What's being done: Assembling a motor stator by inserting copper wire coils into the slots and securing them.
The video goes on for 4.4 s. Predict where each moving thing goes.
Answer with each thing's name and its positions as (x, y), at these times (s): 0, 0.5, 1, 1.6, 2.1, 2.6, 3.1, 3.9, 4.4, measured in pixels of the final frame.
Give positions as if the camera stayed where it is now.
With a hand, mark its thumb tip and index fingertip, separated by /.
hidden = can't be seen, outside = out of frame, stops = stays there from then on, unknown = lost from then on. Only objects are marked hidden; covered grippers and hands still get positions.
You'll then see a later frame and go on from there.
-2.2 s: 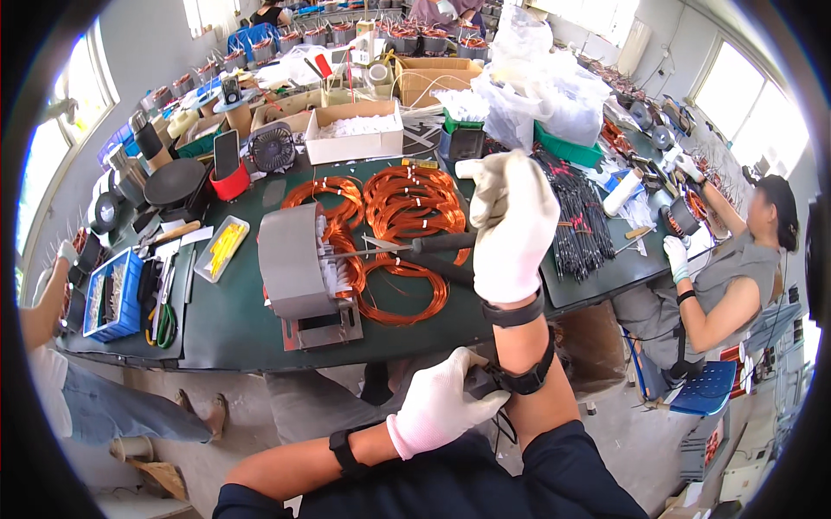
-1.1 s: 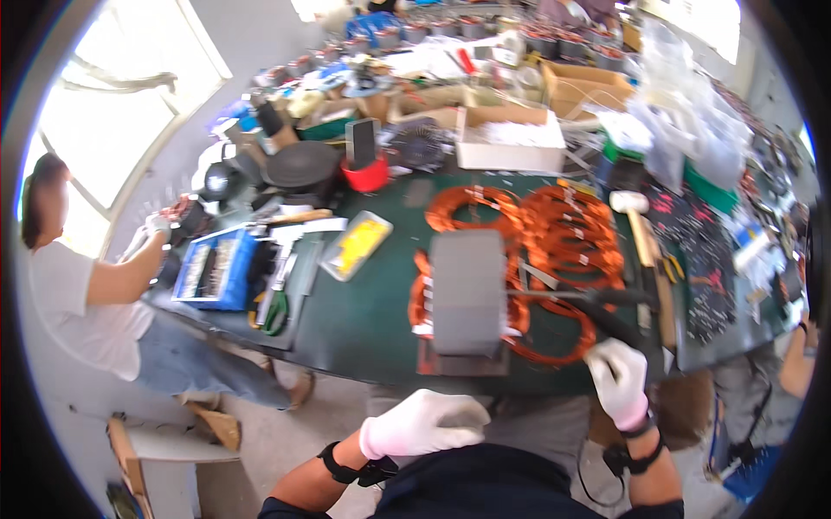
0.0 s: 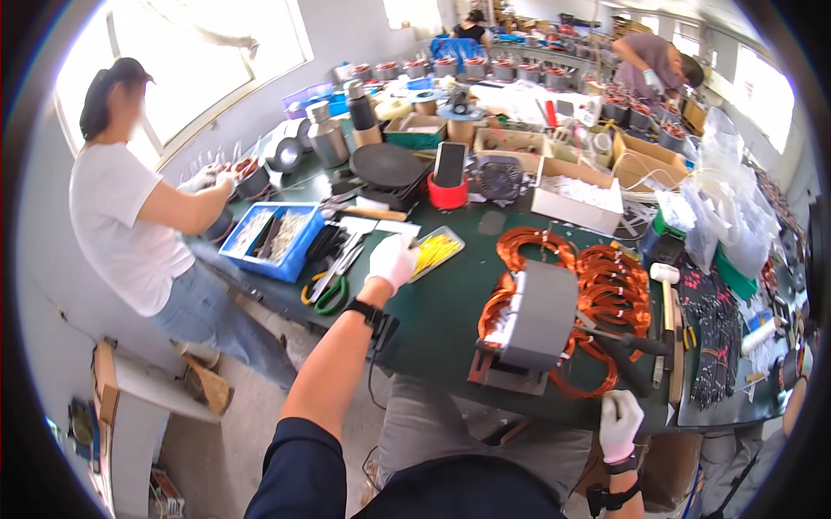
yellow slot wedge strip: hidden (480, 216) (529, 276) (448, 352) (502, 379) (547, 399) (542, 402) (504, 311) (506, 304)
long metal tool with dark screwdriver handle: (623, 340) (623, 340) (623, 340) (623, 340) (623, 340) (623, 340) (623, 340) (646, 351) (646, 353)
left hand: (415, 247)/(414, 249) (470, 239)/(480, 238) (507, 288)/(509, 282) (454, 365)/(461, 367) (561, 429)/(566, 397) (530, 411)/(533, 407) (509, 412)/(519, 395) (490, 320)/(485, 318) (499, 315)/(487, 314)
right hand: (609, 399)/(608, 399) (455, 415)/(457, 380) (430, 414)/(435, 405) (522, 387)/(509, 386) (557, 357)/(571, 337) (576, 371)/(577, 360) (555, 405)/(551, 407) (632, 352)/(638, 352) (632, 352)/(640, 353)

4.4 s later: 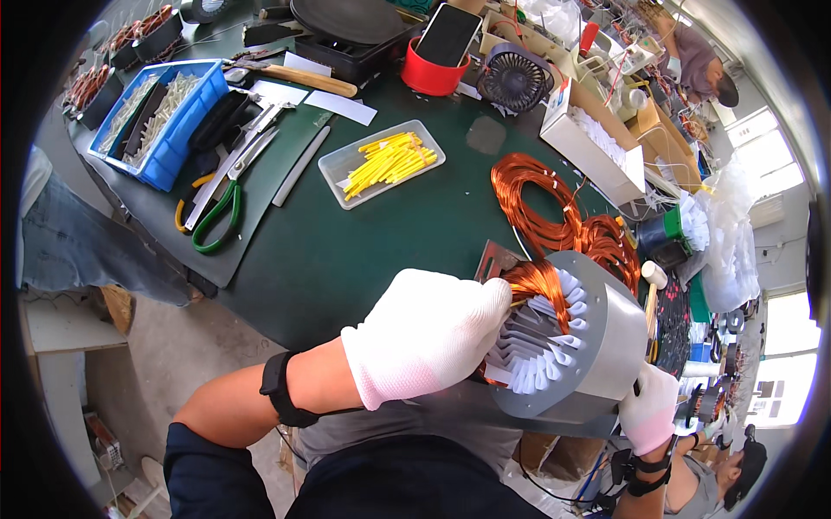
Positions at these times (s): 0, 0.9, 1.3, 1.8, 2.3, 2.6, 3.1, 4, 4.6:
long metal tool with dark screwdriver handle: (636, 387) (636, 375) (610, 361) (594, 351) (607, 362) (609, 368) (607, 365) (623, 387) (641, 395)
thin gray flat stick: (301, 165) (301, 165) (301, 165) (301, 165) (301, 165) (301, 165) (287, 191) (263, 245) (463, 302)
left hand: (500, 316)/(482, 312) (488, 299)/(468, 291) (503, 290)/(469, 287) (465, 275)/(442, 272) (472, 284)/(448, 278) (487, 290)/(455, 285) (342, 177)/(327, 175) (258, 221)/(271, 204) (430, 316)/(443, 294)
right hand: (621, 377)/(628, 381) (622, 368)/(632, 375) (596, 356)/(613, 366) (599, 368)/(609, 371) (609, 382)/(621, 385) (608, 392)/(626, 393) (615, 392)/(626, 393) (627, 413)/(626, 405) (653, 423)/(646, 421)

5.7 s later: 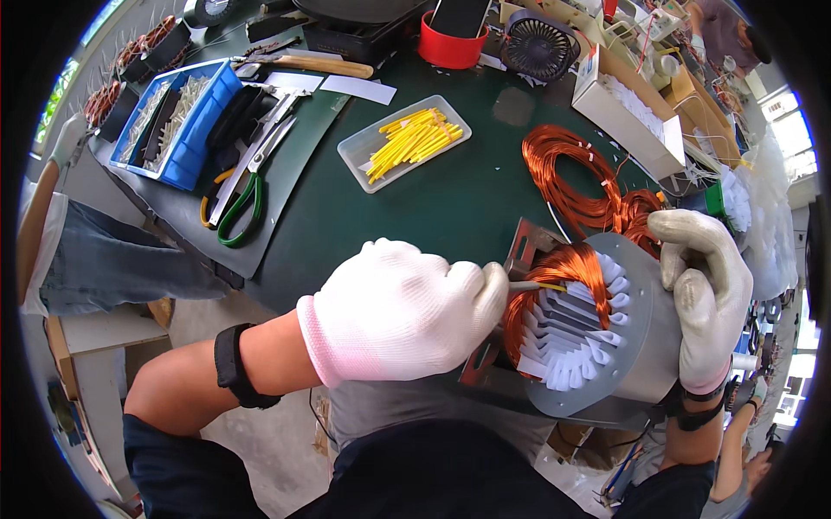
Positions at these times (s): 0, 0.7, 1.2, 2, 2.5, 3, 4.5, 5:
thin gray flat stick: (519, 285) (538, 292) (531, 291) (475, 263) (445, 249) hidden (393, 243) (393, 243)
white mallet with wooden handle: (692, 278) (692, 278) (692, 278) (692, 278) (692, 278) (692, 278) (740, 382) (731, 413)
flat wooden paddle stick: (713, 339) (713, 339) (713, 339) (713, 339) (713, 339) (713, 339) (669, 411) (423, 309)
left hand: (459, 305)/(488, 270) (482, 321)/(502, 278) (479, 330)/(496, 283) (485, 302)/(500, 284) (447, 268)/(460, 230) (472, 268)/(479, 246) (568, 457)/(591, 404) (365, 349)/(360, 318)
right hand: (673, 274)/(657, 217) (664, 285)/(653, 225) (661, 294)/(654, 231) (680, 274)/(661, 222) (609, 330)/(624, 299) (576, 291)/(594, 277) (670, 407)/(681, 384) (645, 455)/(650, 438)

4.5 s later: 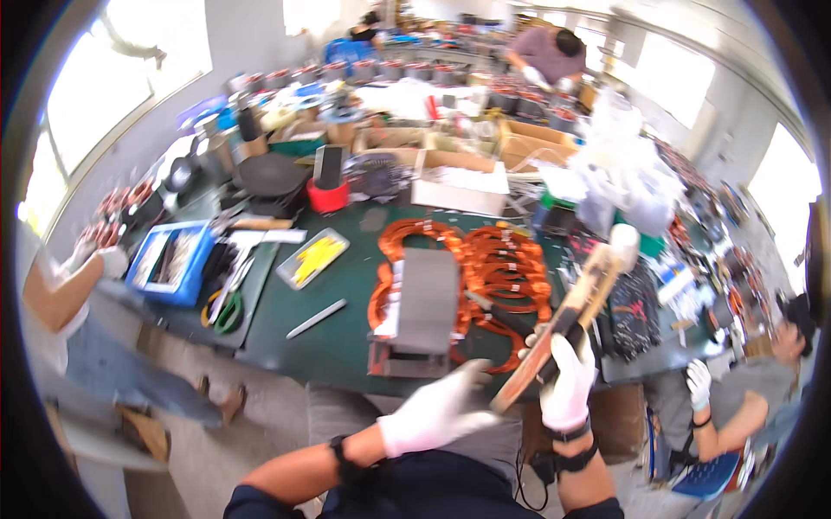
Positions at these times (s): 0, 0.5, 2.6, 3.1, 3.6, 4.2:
black long-handled slot pressing tool: (504, 317) (504, 317) (504, 317) (504, 317) (533, 316) (574, 315)
white mallet with wooden handle: (606, 279) (582, 294) (568, 310) (601, 306) (593, 303) (593, 303)
flat wooden paddle stick: (548, 337) (318, 331) (494, 347) (681, 189) (402, 251) (470, 244)
left hand: (486, 412)/(480, 367) (314, 380)/(307, 359) (509, 390)/(503, 389) (315, 337)/(327, 355) (307, 325)/(315, 337) (300, 338)/(310, 339)
right hand: (555, 338)/(558, 320) (547, 377)/(552, 367) (554, 367)/(562, 358) (605, 357)/(617, 344) (552, 354)/(555, 334) (484, 315)/(485, 311)

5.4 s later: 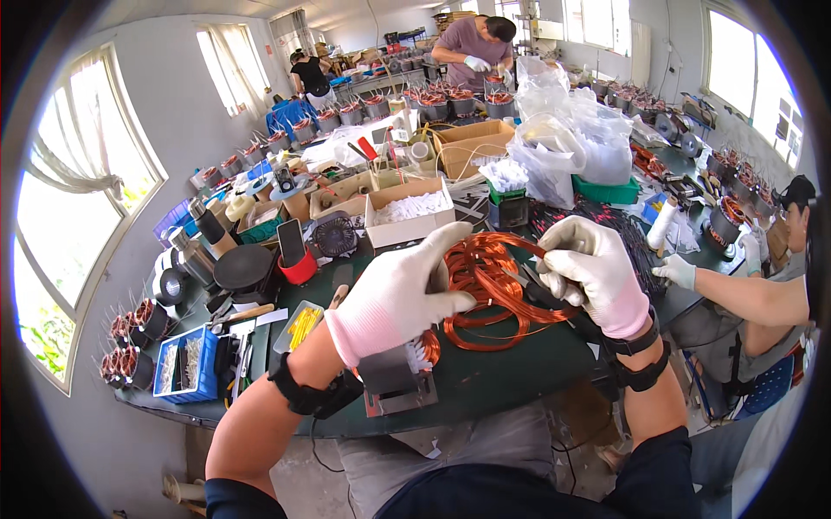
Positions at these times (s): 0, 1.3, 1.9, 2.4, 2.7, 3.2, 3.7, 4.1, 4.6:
copper wire coil: (519, 279) (447, 361) (427, 364) (411, 357) (433, 358) (428, 375) stops
left hand: (457, 298)/(463, 238) (373, 360)/(398, 378) (362, 375)/(386, 390) (361, 370)/(388, 377) (418, 400)/(433, 401) (399, 392)/(415, 411) (395, 397)/(409, 410) (389, 389)/(403, 406) (377, 387)/(394, 406)
right hand: (552, 254)/(544, 248) (446, 370)/(434, 360) (434, 346)/(436, 342) (453, 346)/(449, 350) (434, 349)/(429, 326) (441, 359)/(440, 347) (474, 345)/(478, 345) (505, 363)/(501, 360) (616, 390)/(615, 390)

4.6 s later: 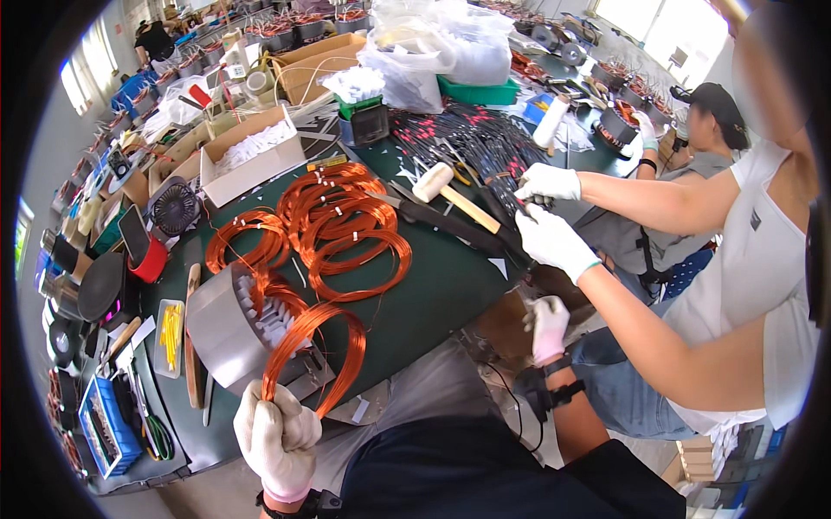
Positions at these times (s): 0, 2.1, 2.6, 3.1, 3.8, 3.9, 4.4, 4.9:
copper wire coil: (314, 362) (291, 308) (292, 323) (329, 307) (323, 313) (324, 312) (347, 331) (309, 317)
left hand: (254, 397)/(286, 411) (253, 353)/(243, 339) (252, 388)/(226, 340) (211, 407)/(237, 383) (241, 424)/(246, 387) (245, 425)/(248, 386) (256, 430)/(254, 385) (273, 421)/(251, 380)
right hand: (536, 302)/(534, 302) (289, 398)/(277, 378) (310, 399)/(264, 291) (319, 352)/(323, 264) (309, 358)/(316, 275) (308, 358)/(316, 275) (307, 358)/(295, 284) (337, 370)/(309, 355)

